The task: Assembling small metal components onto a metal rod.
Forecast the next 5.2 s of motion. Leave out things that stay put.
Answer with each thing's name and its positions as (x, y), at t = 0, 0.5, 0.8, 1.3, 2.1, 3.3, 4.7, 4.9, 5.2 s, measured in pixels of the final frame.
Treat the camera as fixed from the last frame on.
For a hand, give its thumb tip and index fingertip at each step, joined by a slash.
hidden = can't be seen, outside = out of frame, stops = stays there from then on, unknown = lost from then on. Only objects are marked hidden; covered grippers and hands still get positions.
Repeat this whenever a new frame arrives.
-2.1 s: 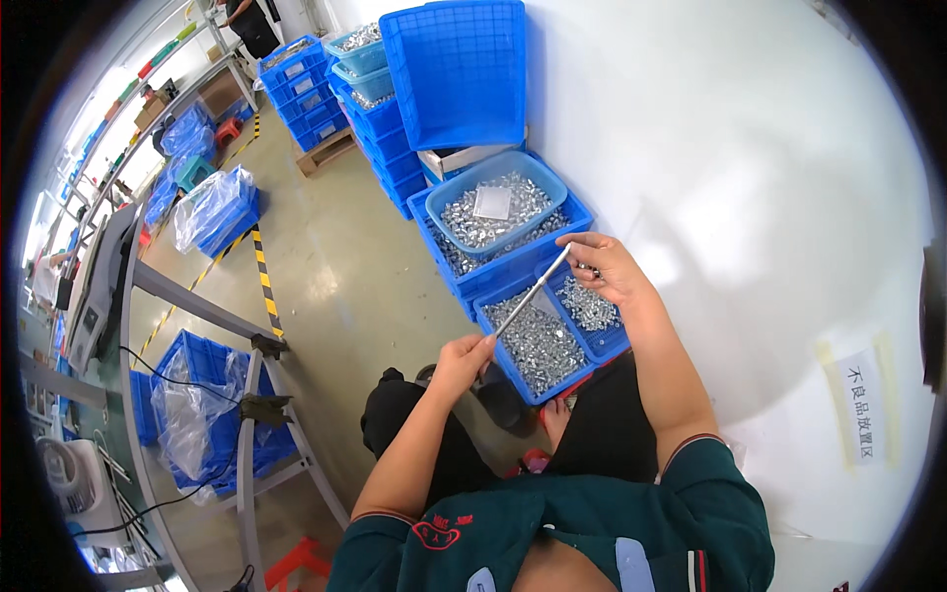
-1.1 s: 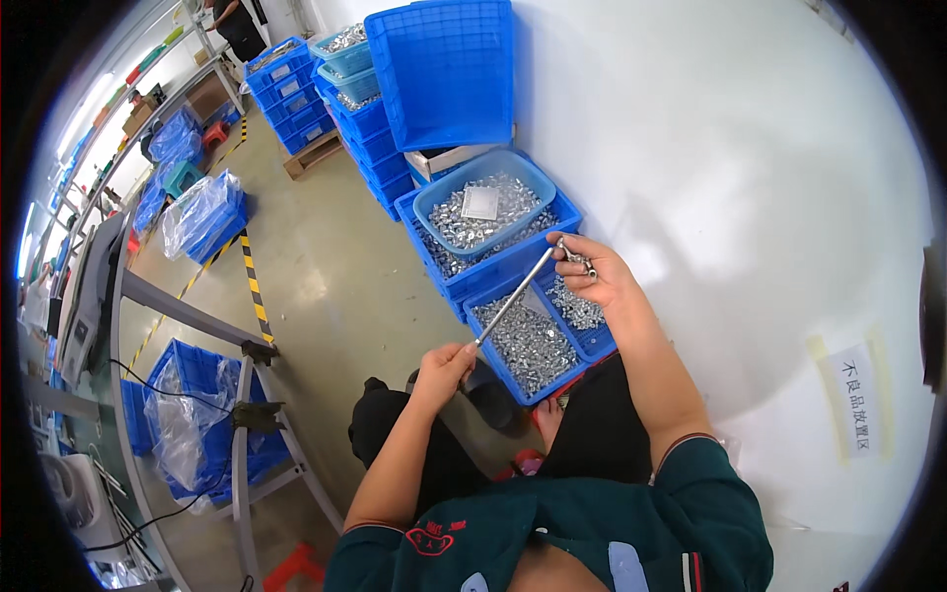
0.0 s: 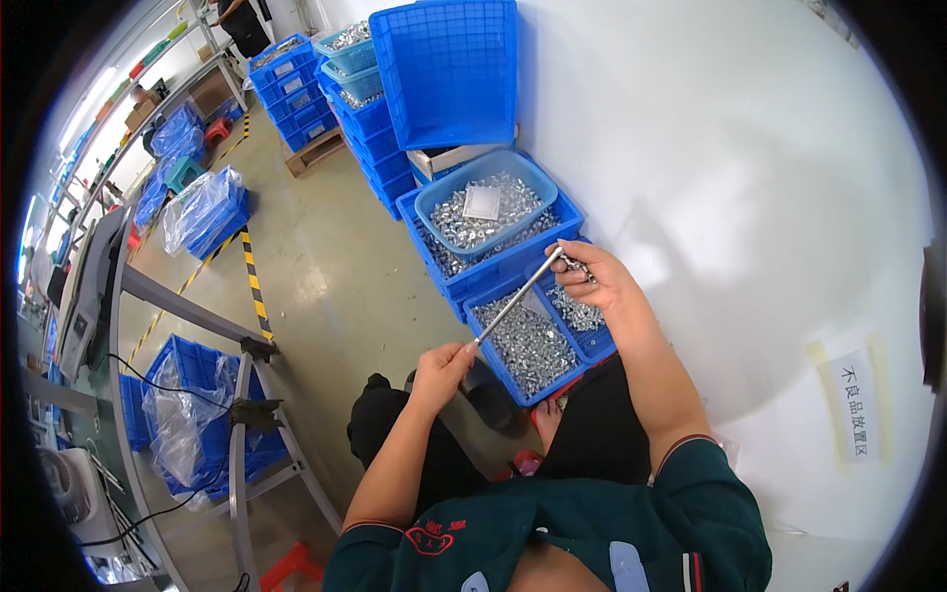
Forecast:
handful of small silver metal components: (580, 269) (573, 270) (570, 269) (574, 272) (553, 279) (572, 285) (572, 273) (559, 273) (563, 268)
left hand: (470, 347)/(468, 368) (471, 341)/(469, 363) (475, 339)/(473, 365) (482, 338)/(480, 364) (472, 339)/(468, 367) (491, 344)/(486, 372) (475, 349)/(468, 372) (470, 347)/(462, 369) (466, 346)/(461, 369)
right hand: (564, 242)/(553, 253) (559, 244)/(547, 247) (553, 244)/(545, 246) (556, 244)/(548, 245) (534, 252)/(532, 260) (555, 258)/(551, 264) (558, 237)/(549, 253) (543, 238)/(538, 252) (548, 237)/(537, 248)

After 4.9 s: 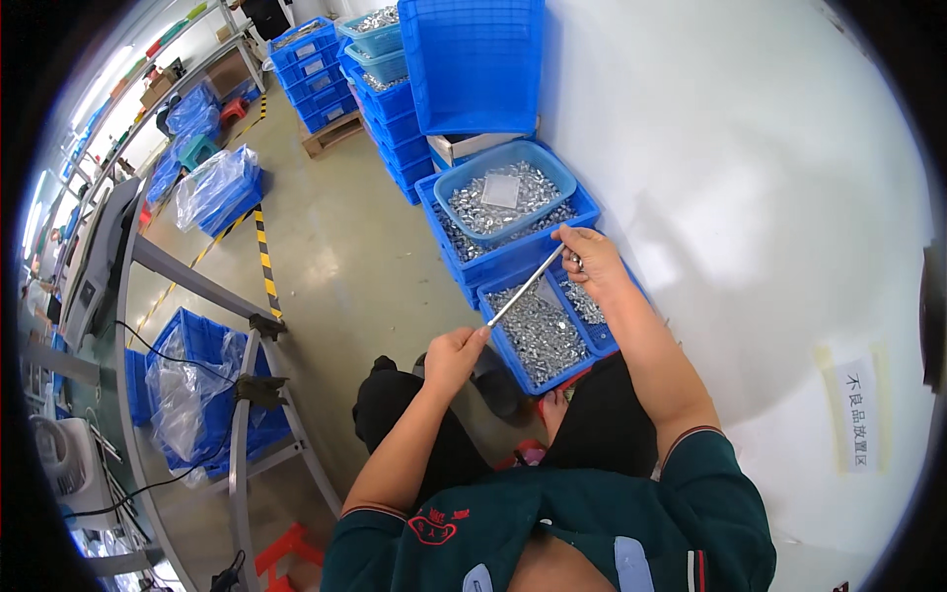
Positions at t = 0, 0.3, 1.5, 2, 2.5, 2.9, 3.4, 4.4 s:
thin metal rod with threaded silver sleeves: (527, 286) (525, 282) (527, 272) (516, 261) (522, 277) (522, 282) (525, 285) (523, 277)
handful of small silver metal components: (577, 262) (582, 257) (551, 283) (557, 283) (578, 258) (586, 252) (587, 261) (567, 268)
right hand: (563, 227)/(556, 240) (568, 226)/(556, 236) (527, 262)/(527, 268) (540, 262)/(530, 274) (568, 232)/(558, 242) (578, 233)/(568, 235) (577, 229)/(566, 242) (550, 247)/(545, 252)

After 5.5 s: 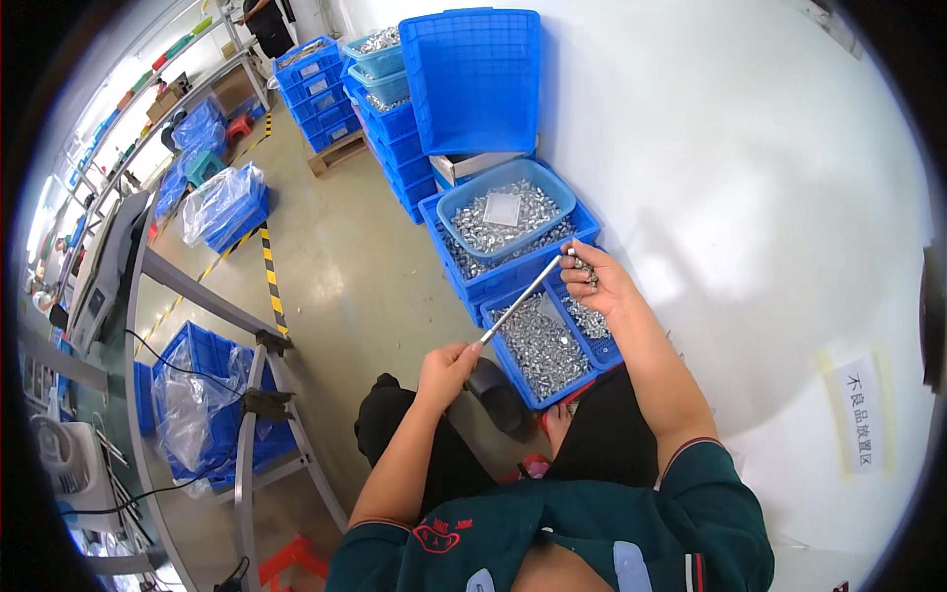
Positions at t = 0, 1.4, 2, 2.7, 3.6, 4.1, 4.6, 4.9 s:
thin metal rod with threaded silver sleeves: (522, 297) (522, 299) (520, 301) (528, 297) (517, 285) (526, 300) (524, 289) (511, 282)
handful of small silver metal components: (584, 269) (577, 272) (572, 282) (581, 276) (571, 284) (583, 281) (543, 324) (550, 309)
right hand: (576, 242)/(568, 251) (576, 235)/(556, 255) (561, 244)/(548, 257) (567, 243)/(555, 253) (555, 264)/(541, 267) (569, 245)/(563, 253) (510, 307)/(508, 307) (532, 292)/(521, 297)

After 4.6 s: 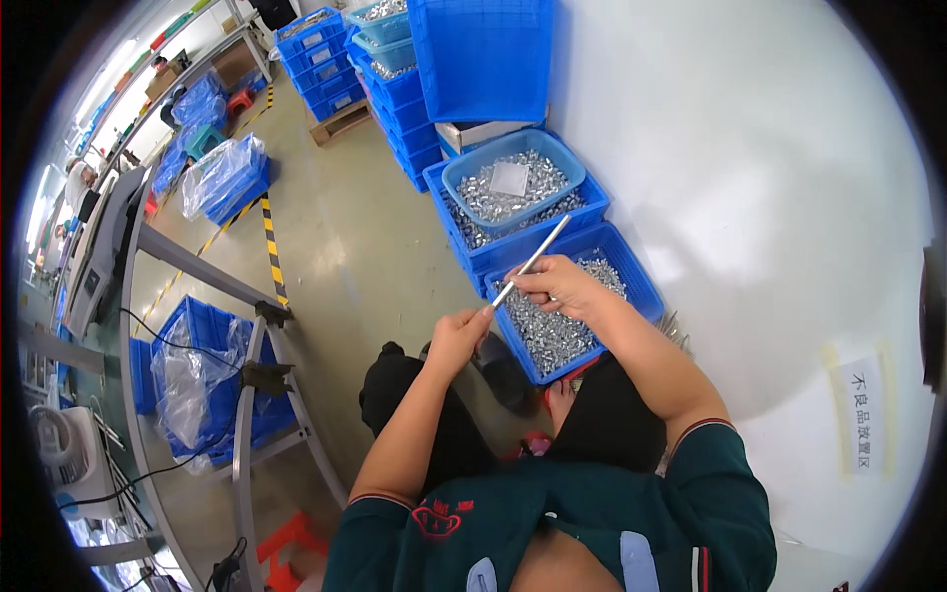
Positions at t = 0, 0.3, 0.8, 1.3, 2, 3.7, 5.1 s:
handful of small silver metal components: (550, 297) (558, 283) (588, 254) (595, 257) (583, 258) hidden (590, 253)
right hand: (517, 279)/(514, 279) (540, 264)/(528, 269) (578, 221)/(573, 236) (584, 211)/(575, 233) (566, 222)/(555, 233) (546, 236)/(546, 242) (569, 230)/(567, 231)

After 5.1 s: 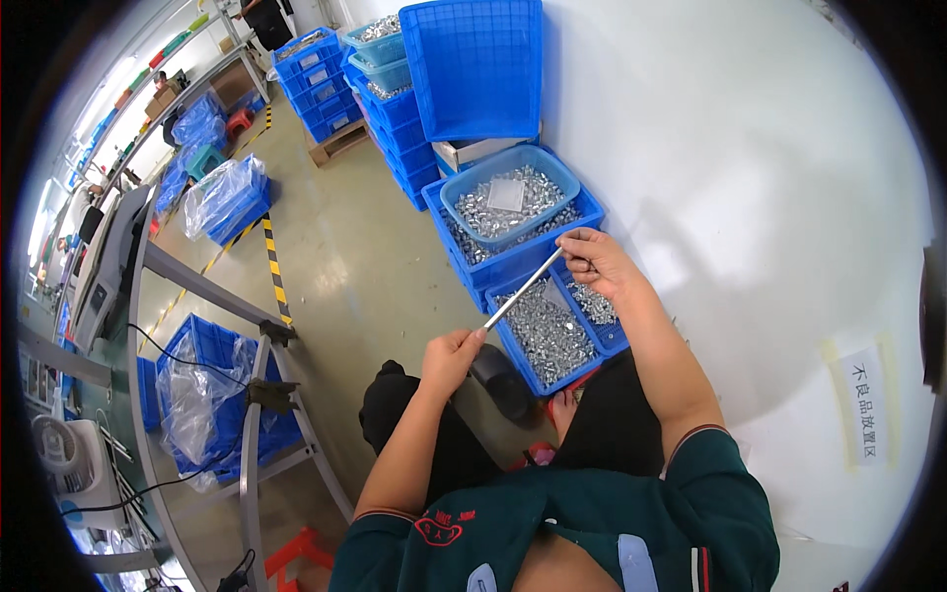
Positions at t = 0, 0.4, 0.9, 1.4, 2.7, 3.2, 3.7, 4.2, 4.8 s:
thin metal rod with threaded silver sleeves: (524, 289) (513, 270) (522, 279) (524, 285) (516, 270) (528, 285) (527, 286) (520, 274) (511, 273)
handful of small silver metal components: (586, 263) (548, 305) (582, 268) (588, 258) (560, 283) (587, 260) (585, 261) (558, 282) (566, 275)
right hand: (564, 242)/(562, 243) (524, 292)/(515, 294) (567, 240)/(564, 250) (575, 231)/(571, 240) (544, 262)/(536, 268) (576, 225)/(568, 238) (571, 230)/(566, 242) (536, 258)/(524, 263) (556, 257)/(546, 265)

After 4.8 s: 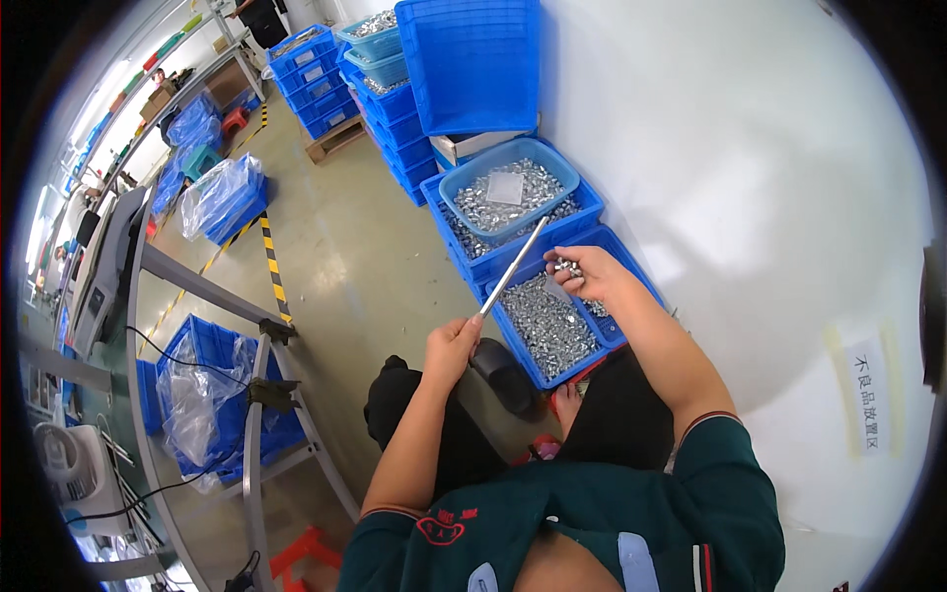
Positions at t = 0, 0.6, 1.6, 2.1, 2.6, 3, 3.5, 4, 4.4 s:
thin metal rod with threaded silver sleeves: (513, 266) (527, 279) (530, 279) (524, 269) (519, 267) (528, 278) stops
handful of small silver metal components: (568, 268) (581, 253) hidden hidden (577, 258) (590, 245) (590, 250) (584, 255) hidden
right hand: (558, 250)/(548, 258) (571, 223)/(564, 237) (568, 221)/(568, 232) (529, 260)/(531, 267) (568, 235)/(561, 244) (582, 223)/(568, 224) (579, 221)/(570, 230) (569, 227)/(563, 238) (566, 227)/(559, 233)

